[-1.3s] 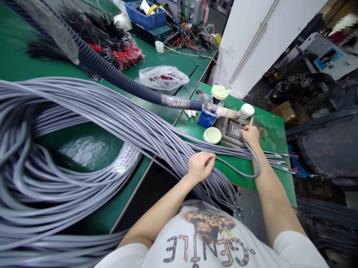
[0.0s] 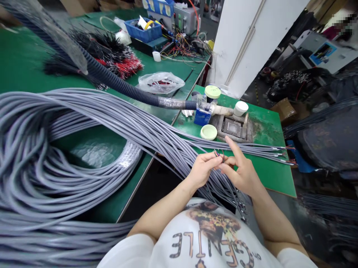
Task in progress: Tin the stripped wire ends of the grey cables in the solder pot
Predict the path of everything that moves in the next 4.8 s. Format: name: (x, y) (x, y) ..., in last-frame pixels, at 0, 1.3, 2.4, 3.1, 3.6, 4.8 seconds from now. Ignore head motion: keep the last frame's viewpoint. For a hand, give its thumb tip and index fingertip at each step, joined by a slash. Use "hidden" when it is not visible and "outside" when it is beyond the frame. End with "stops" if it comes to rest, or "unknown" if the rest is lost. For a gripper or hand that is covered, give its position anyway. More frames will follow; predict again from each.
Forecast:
grey cable with stripped ends: (225, 165) (232, 176) (234, 174) (248, 180) (244, 179) hidden
left hand: (223, 158)/(224, 161) (228, 160)/(225, 159) (226, 157)/(222, 159) (246, 165)/(241, 164) (242, 162)/(237, 163) (219, 149)/(218, 152)
right hand: (221, 164)/(226, 137) (230, 167)/(237, 143) (230, 166)/(236, 143) (245, 168)/(250, 147) (241, 168)/(244, 146) unknown

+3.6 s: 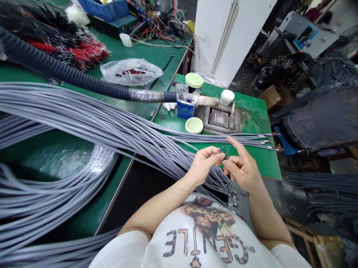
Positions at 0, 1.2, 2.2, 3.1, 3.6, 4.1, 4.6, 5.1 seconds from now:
wooden-handled metal scraper: (232, 116) (232, 116) (237, 112) (223, 108) (224, 109) (230, 111) (232, 113) (236, 111)
left hand: (225, 155)/(220, 157) (202, 143)/(201, 146) (202, 148)/(203, 148) stops

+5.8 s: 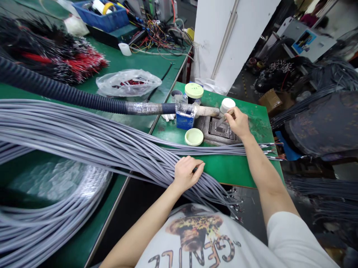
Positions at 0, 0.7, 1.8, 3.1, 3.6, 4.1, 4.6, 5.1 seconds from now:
grey cable with stripped ends: hidden hidden hidden (261, 182) (222, 199) (225, 198) (218, 207) (209, 199)
wooden-handled metal scraper: (225, 118) (231, 121) (235, 123) stops
left hand: (202, 165)/(203, 165) (202, 165)/(203, 165) (204, 165)/(203, 166) (241, 182)/(236, 184) (217, 196)/(219, 195) (211, 184)/(209, 185) (203, 182)/(201, 184) (201, 177)/(199, 172)
right hand: (226, 115)/(227, 115) (233, 116)/(234, 116) (249, 124)/(250, 120) (289, 177)/(280, 171) (221, 208)/(215, 199) (223, 201)/(218, 202) (214, 198)/(206, 206) (204, 195)/(201, 203)

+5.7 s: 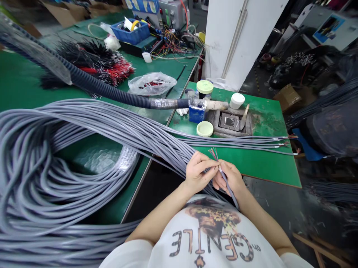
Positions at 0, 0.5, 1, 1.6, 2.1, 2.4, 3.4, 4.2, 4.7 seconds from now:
grey cable with stripped ends: (228, 186) (228, 186) (236, 156) (233, 147) (242, 143) (252, 143) (252, 143) (251, 151) (239, 173)
left hand: (217, 167)/(218, 165) (216, 160)/(214, 160) (206, 152)/(208, 152) (204, 153)/(207, 152) (204, 153)/(207, 152) (205, 153)/(207, 152) (205, 152)/(206, 151) (205, 153)/(207, 152) (227, 147)/(227, 144)
right hand: (220, 163)/(216, 173) (219, 159)/(218, 165) (214, 126)/(217, 131) (209, 125)/(209, 128) (221, 116)/(223, 121) (235, 116)/(236, 120) (235, 118)/(235, 121) (236, 118)/(237, 124) (229, 144)/(230, 152)

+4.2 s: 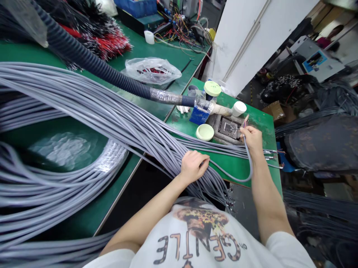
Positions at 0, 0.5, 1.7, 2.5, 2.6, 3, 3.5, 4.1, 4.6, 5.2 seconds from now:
grey cable with stripped ends: (251, 164) (245, 189) (241, 213) (227, 187) (226, 187) (222, 181) (226, 184) (258, 163) (246, 148) (254, 147)
left hand: (207, 160)/(208, 159) (236, 160)/(234, 156) (242, 198)/(240, 198) (228, 180)/(227, 178) (227, 177)/(226, 174) (224, 169)/(223, 168) (227, 176)/(225, 175) (206, 157)/(207, 154) stops
right hand: (241, 128)/(241, 134) (239, 158)/(237, 165) (266, 171)/(259, 178) (238, 168)/(235, 171) (239, 168)/(235, 168) (234, 170)/(228, 167) (232, 159)/(233, 165) (235, 143)/(230, 137) (221, 129)/(218, 126) (231, 126)/(227, 123)

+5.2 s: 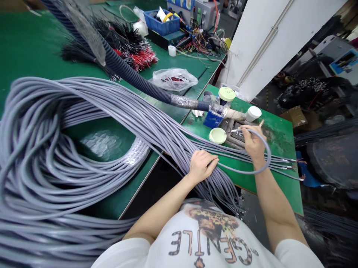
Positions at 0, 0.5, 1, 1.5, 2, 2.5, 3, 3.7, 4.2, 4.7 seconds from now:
grey cable with stripped ends: (268, 153) (273, 147) (269, 146) (275, 184) (244, 205) (242, 203) (245, 207) (247, 209) (245, 208) (250, 194)
left hand: (217, 161)/(218, 159) (217, 161)/(218, 159) (217, 161)/(219, 159) (222, 162)/(224, 160) (243, 186)/(244, 189) (243, 186)/(244, 190) (245, 187)/(245, 191) (240, 177)/(239, 181) (240, 178)/(237, 177) (234, 168)/(230, 167)
right hand: (244, 130)/(241, 128) (259, 129)/(256, 128) (257, 128)/(254, 127) (257, 163)/(257, 155) (244, 207)/(239, 204) (238, 204)/(238, 201) (243, 201)/(239, 200) (245, 205)/(241, 209) (242, 205)/(239, 208) (242, 180)/(238, 172)

